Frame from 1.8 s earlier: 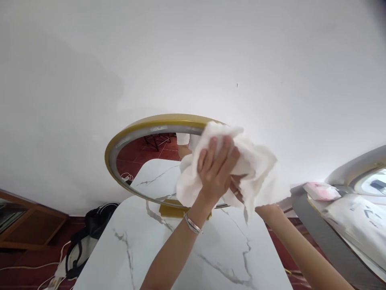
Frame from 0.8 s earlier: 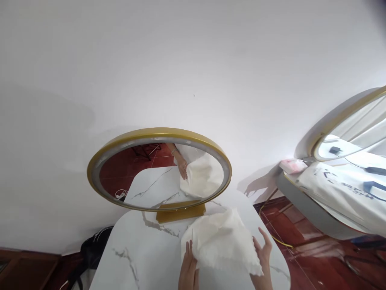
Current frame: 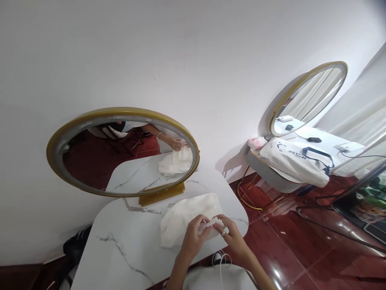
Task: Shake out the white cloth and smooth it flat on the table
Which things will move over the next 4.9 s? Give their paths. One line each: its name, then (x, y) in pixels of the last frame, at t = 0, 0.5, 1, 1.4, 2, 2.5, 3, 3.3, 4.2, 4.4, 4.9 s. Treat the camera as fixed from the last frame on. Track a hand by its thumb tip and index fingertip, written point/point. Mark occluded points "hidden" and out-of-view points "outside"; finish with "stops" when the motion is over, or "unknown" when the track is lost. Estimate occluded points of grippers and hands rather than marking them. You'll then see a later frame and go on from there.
white cloth with scalloped edges: (190, 219) (193, 220) (189, 221) (185, 223) (201, 217) (207, 194) (220, 221) (210, 214) (207, 201) (208, 201) (210, 204)
left hand: (211, 224)/(210, 225) (213, 228)/(212, 233) (209, 233)/(211, 239) (204, 232)/(205, 240) (168, 221)/(167, 229) (137, 215)/(144, 222) (173, 196)/(181, 198) (189, 203)/(189, 196) (193, 181)/(188, 181) (196, 184)/(194, 181) (204, 185)/(200, 176)
right hand: (215, 224)/(214, 229) (217, 225)/(218, 230) (212, 225)/(212, 225) (209, 224)/(211, 226) (239, 186)/(246, 182) (269, 180)/(281, 177) (242, 172)/(245, 171) (218, 191)/(218, 185) (196, 181)/(196, 174) (197, 181)/(196, 173) (208, 180)/(208, 171)

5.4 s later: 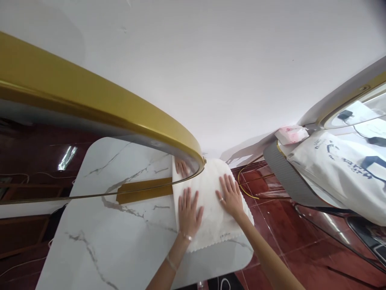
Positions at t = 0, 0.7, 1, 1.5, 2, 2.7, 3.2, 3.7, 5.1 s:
white cloth with scalloped edges: (209, 202) (209, 191) (210, 210) (210, 204) (203, 225) (190, 228) (156, 239) (168, 236) (129, 241)
left hand: (200, 206)/(199, 191) (199, 198)/(197, 185) (202, 228)/(197, 209) (204, 221)/(197, 202) (197, 248)/(189, 227) (173, 203)/(164, 190) (143, 209)/(139, 195) (188, 206)/(189, 189) (118, 275)/(111, 258)
right hand: (218, 192)/(221, 177) (218, 185)/(221, 172) (218, 225)/(221, 206) (217, 214)/(219, 198) (211, 241)/(214, 225) (198, 253)/(198, 233) (163, 260)/(162, 239) (174, 258)/(176, 237) (127, 278)/(131, 249)

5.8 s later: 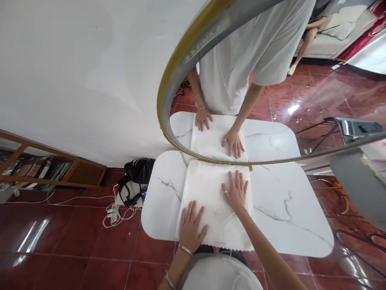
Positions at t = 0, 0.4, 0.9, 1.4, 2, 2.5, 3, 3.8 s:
white cloth with scalloped edges: (215, 202) (184, 202) (183, 197) (184, 180) (188, 181) (176, 191) (197, 208) (181, 203)
left hand: (205, 223)/(204, 207) (174, 226)/(173, 210) (181, 174)/(180, 163) (179, 156)/(178, 150) (188, 161)/(183, 151) (164, 186)/(158, 174) (183, 217)/(179, 202) (165, 210)/(162, 198)
right hand: (224, 184)/(231, 172) (192, 184)/(196, 171) (190, 175)/(195, 164) (184, 156)/(188, 152) (190, 167)/(190, 157) (171, 183)/(170, 175) (189, 229)/(186, 210) (173, 221)/(169, 205)

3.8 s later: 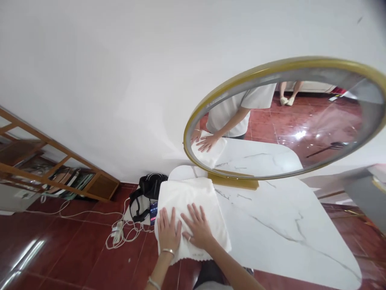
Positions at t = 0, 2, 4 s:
white cloth with scalloped edges: (192, 216) (281, 125) (251, 123)
left hand: (177, 222)/(174, 209) (264, 50)/(254, 69) (248, 76)/(257, 56)
right hand: (183, 234)/(181, 215) (373, 128)/(353, 110) (248, 133)/(260, 115)

